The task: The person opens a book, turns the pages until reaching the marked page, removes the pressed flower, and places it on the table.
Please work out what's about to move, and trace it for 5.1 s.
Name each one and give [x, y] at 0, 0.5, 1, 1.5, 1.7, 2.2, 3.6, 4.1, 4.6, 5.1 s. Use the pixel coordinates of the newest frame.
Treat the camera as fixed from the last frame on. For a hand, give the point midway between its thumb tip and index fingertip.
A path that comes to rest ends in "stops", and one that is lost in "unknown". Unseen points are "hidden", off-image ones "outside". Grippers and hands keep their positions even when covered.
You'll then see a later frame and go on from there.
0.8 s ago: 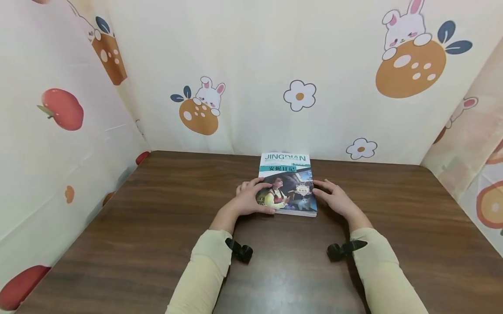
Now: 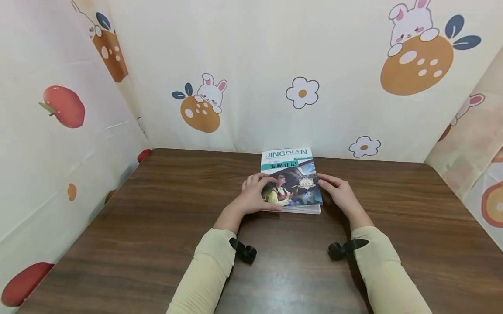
paperback book with teal and white cover: [289, 181] [289, 180] [288, 180] [284, 181] [279, 180] [270, 180] [263, 181] stops
left hand: [280, 196] [291, 196] [286, 188] [259, 171] [245, 168] [228, 172] [262, 191] [267, 193] [266, 193] [271, 192]
right hand: [320, 178] [320, 173] [316, 178] [317, 186] [316, 187] [315, 188] [312, 192] [311, 192] [313, 198] [312, 196]

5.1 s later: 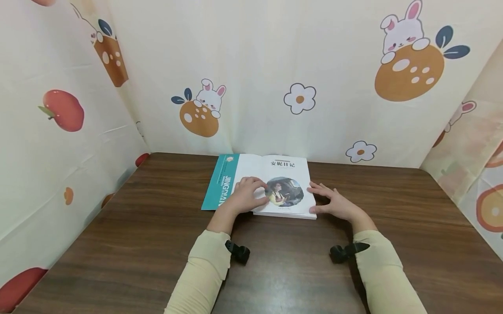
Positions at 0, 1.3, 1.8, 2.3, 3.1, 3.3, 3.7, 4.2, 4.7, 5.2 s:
left hand: [270, 196] [292, 203] [284, 181] [239, 170] [208, 203] [208, 204] [241, 184] [255, 196] [256, 196] [261, 194]
right hand: [310, 200] [314, 187] [317, 184] [316, 184] [311, 195] [311, 195] [311, 195] [310, 195] [312, 202] [311, 204]

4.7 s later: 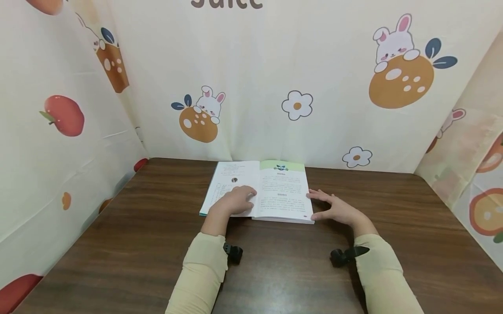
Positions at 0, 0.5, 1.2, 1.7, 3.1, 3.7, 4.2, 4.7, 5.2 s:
left hand: [254, 200] [260, 198] [298, 209] [299, 209] [222, 179] [202, 198] [201, 211] [212, 197] [255, 199]

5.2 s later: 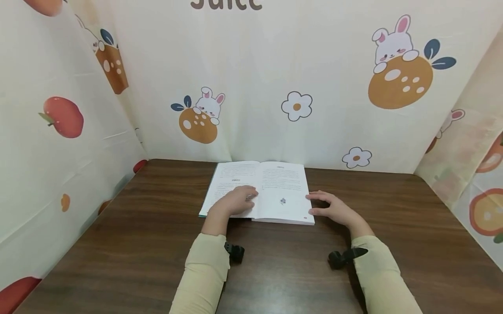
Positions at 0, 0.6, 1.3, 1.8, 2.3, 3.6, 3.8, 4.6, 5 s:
left hand: [255, 200] [256, 199] [269, 197] [299, 211] [300, 206] [212, 187] [204, 194] [206, 210] [253, 192]
right hand: [309, 206] [309, 209] [308, 205] [309, 202] [313, 193] [309, 200] stops

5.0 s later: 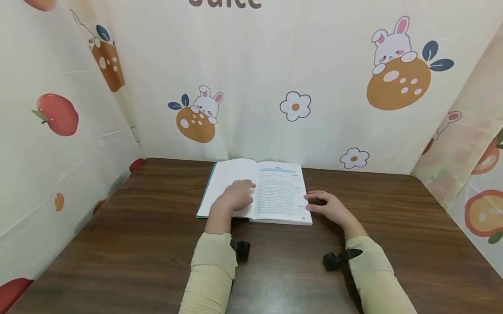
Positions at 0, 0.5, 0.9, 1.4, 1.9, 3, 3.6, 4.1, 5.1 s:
left hand: [251, 192] [249, 196] [250, 196] [251, 193] [253, 191] [291, 216] [296, 211] [287, 181] [213, 184]

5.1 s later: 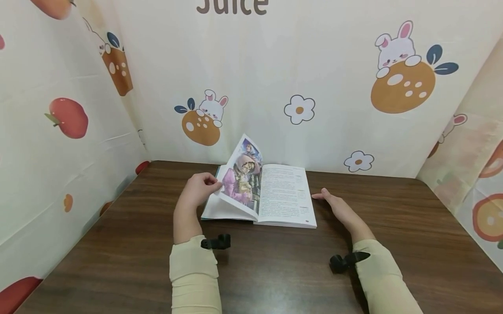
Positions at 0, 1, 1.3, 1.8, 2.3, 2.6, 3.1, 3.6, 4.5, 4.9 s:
left hand: [218, 186] [208, 202] [209, 205] [243, 189] [254, 198] [255, 200] [257, 201] [257, 200] [292, 206] [289, 216]

